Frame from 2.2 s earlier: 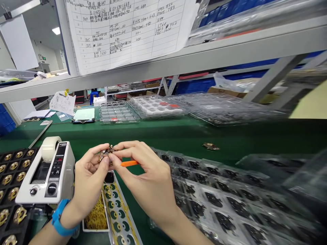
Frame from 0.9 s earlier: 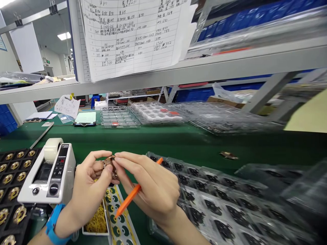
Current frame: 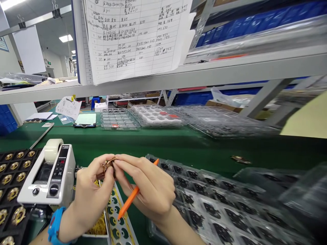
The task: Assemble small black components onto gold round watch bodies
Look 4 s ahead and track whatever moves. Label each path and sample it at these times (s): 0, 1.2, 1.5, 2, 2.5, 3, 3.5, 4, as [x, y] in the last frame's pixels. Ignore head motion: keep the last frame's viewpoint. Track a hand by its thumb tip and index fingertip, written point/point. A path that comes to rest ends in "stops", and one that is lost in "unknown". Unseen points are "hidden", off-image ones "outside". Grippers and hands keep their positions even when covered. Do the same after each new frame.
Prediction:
orange plastic stick: [137, 189] [140, 171] [137, 175] [140, 172] [143, 168] [147, 165] [137, 164] [136, 166]
gold round watch body: [108, 167] [103, 159] [115, 165] [114, 163] [112, 161] [111, 160] [113, 168] [115, 168]
left hand: [111, 168]/[116, 159] [105, 159]/[109, 164] [105, 168]/[116, 158] [49, 221]/[70, 226] [51, 220]/[49, 233] [96, 180]/[91, 201] [110, 170]/[108, 187] [108, 170]/[106, 187]
right hand: [117, 164]/[112, 164] [112, 156]/[125, 178] [110, 162]/[114, 179] unknown

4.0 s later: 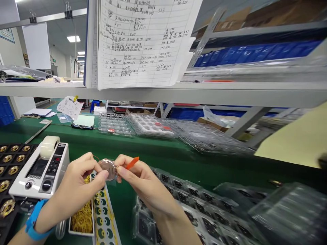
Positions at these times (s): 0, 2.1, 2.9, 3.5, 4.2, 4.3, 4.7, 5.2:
orange plastic stick: [129, 167] [105, 150] [182, 176] [157, 177] [145, 181] [146, 181] [115, 185] [171, 177]
gold round watch body: [107, 169] [112, 159] stops
gold round watch body: hidden outside [11, 126] [102, 152] [101, 156] [104, 158] [102, 156] [102, 160]
left hand: [102, 169]/[99, 184] outside [11, 121]/[3, 124] [97, 149]/[103, 139] [105, 154]/[104, 141] [108, 157]/[107, 143] [102, 153]/[104, 143] [110, 161]/[109, 149]
right hand: [117, 166]/[115, 177] [97, 146]/[100, 150] [174, 156]/[145, 172] [132, 168]/[123, 168] [129, 173]/[125, 169] [128, 171]/[125, 168] [115, 186]/[100, 177] [148, 168]/[143, 163]

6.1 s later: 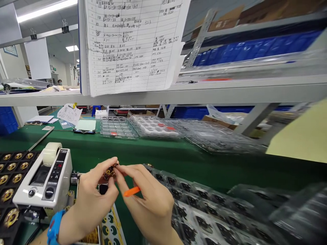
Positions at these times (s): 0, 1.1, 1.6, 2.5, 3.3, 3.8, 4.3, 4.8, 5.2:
orange plastic stick: [133, 191] [153, 162] [154, 182] [148, 172] [155, 208] [147, 176] [146, 177] [137, 185] [134, 177]
gold round watch body: [109, 172] [75, 146] [89, 153] [106, 165] [97, 158] [108, 167] [110, 168] [109, 168] [109, 165]
small black component: hidden hidden hidden [108, 165] [115, 176] [109, 167] [110, 168] [108, 166] hidden
left hand: [112, 177]/[119, 160] [81, 152]/[78, 137] [93, 158]/[93, 145] [105, 173]/[113, 154] [103, 165]/[102, 148] [107, 175]/[116, 157] [109, 175]/[118, 158] [113, 167]/[114, 159] [110, 166]/[114, 164]
right hand: [119, 170]/[114, 171] [133, 160]/[130, 164] [149, 180]/[149, 178] [114, 164]/[114, 173] [124, 177]/[120, 180] [116, 166]/[115, 176] [117, 164]/[117, 174] [116, 165]/[118, 174] [115, 163]/[115, 171]

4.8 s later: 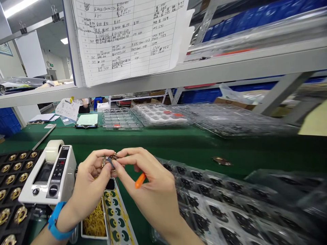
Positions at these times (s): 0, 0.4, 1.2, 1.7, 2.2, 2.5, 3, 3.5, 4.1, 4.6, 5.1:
orange plastic stick: [141, 180] [138, 172] [140, 173] [138, 178] [143, 194] [139, 191] [139, 192] [138, 192] [139, 192] [141, 192] [139, 183]
gold round watch body: [109, 164] [110, 161] [109, 161] [110, 162] [107, 164] [109, 169] [109, 170] [109, 169] [106, 164] [101, 170] [102, 166]
left hand: [114, 163]/[115, 154] [111, 162]/[116, 159] [113, 160]/[115, 166] [112, 161]/[112, 169] [114, 164]/[102, 159] [115, 169]/[113, 157] [110, 171]/[117, 161] [109, 170]/[117, 161] [108, 165]/[109, 163] [112, 173]/[102, 171] [114, 166]/[107, 169]
right hand: [118, 160]/[120, 169] [117, 158]/[117, 167] [115, 158]/[114, 164] [116, 159]/[117, 168] [115, 163]/[111, 162] [117, 164]/[110, 165] [115, 167]/[111, 169] [115, 166]/[112, 166] [114, 169]/[113, 168] [113, 170]/[116, 182] [112, 161]/[123, 179]

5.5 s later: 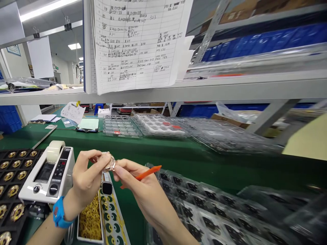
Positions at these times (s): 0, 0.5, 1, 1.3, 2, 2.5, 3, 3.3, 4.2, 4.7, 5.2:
orange plastic stick: [142, 176] [150, 171] [121, 188] [147, 185] [147, 179] [146, 180] [148, 178] [147, 178] [144, 180] [134, 174] [123, 163]
gold round watch body: [108, 162] [115, 157] [128, 171] [123, 185] [116, 183] [114, 180] [113, 179] [113, 179] [110, 176] [108, 178] [116, 164]
piece of clear tape: hidden hidden hidden [31, 217] [70, 214] [121, 210] [121, 196] [119, 193] [114, 190] hidden hidden
left hand: [99, 162]/[114, 157] [79, 181]/[88, 171] [35, 225]/[46, 226] [36, 216]/[34, 231] [55, 219]/[58, 229] [104, 194]/[102, 215] [109, 184]/[109, 201] [109, 182]/[109, 197] [96, 172]/[105, 172] [123, 194]/[124, 171] [28, 234]/[39, 227]
right hand: [112, 163]/[114, 179] [120, 163]/[121, 170] [121, 178]/[120, 184] [124, 189]/[125, 201] [126, 185]/[126, 194] [125, 185]/[123, 194] [124, 180]/[122, 188] [123, 179]/[121, 188] [119, 177]/[121, 187] [112, 179]/[115, 185] [110, 158]/[115, 162]

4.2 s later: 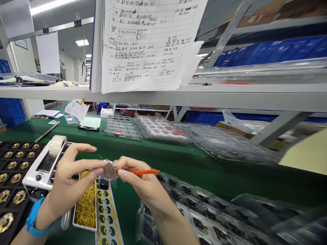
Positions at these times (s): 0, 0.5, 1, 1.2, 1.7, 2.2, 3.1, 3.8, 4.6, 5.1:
orange plastic stick: [139, 173] [131, 168] [121, 161] [119, 154] [157, 146] [191, 165] [151, 179] [146, 177] [159, 182] [130, 173]
gold round watch body: [108, 170] [106, 173] [114, 161] [116, 158] stops
gold round watch body: outside outside outside outside outside [14, 184] [105, 151] [110, 156] [103, 160] [111, 163]
left hand: [96, 163]/[104, 164] [118, 185]/[122, 166] [31, 213]/[40, 209] [5, 199]/[13, 194] outside unknown
right hand: [117, 169]/[118, 178] [110, 170]/[112, 177] [109, 155]/[114, 159] [109, 151]/[112, 154] [146, 143]/[142, 152] [169, 149]/[149, 161] [128, 171]/[118, 171] [125, 165]/[117, 160] [146, 169]/[126, 167] [120, 161]/[115, 161]

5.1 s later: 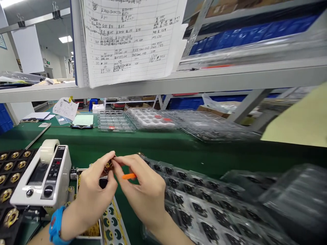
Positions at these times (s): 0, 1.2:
orange plastic stick: [130, 176] [139, 165]
gold round watch body: [108, 167] [98, 155]
left hand: [110, 171]/[116, 152] [98, 161]/[101, 143]
right hand: [118, 163]/[112, 164] [115, 165]/[121, 173]

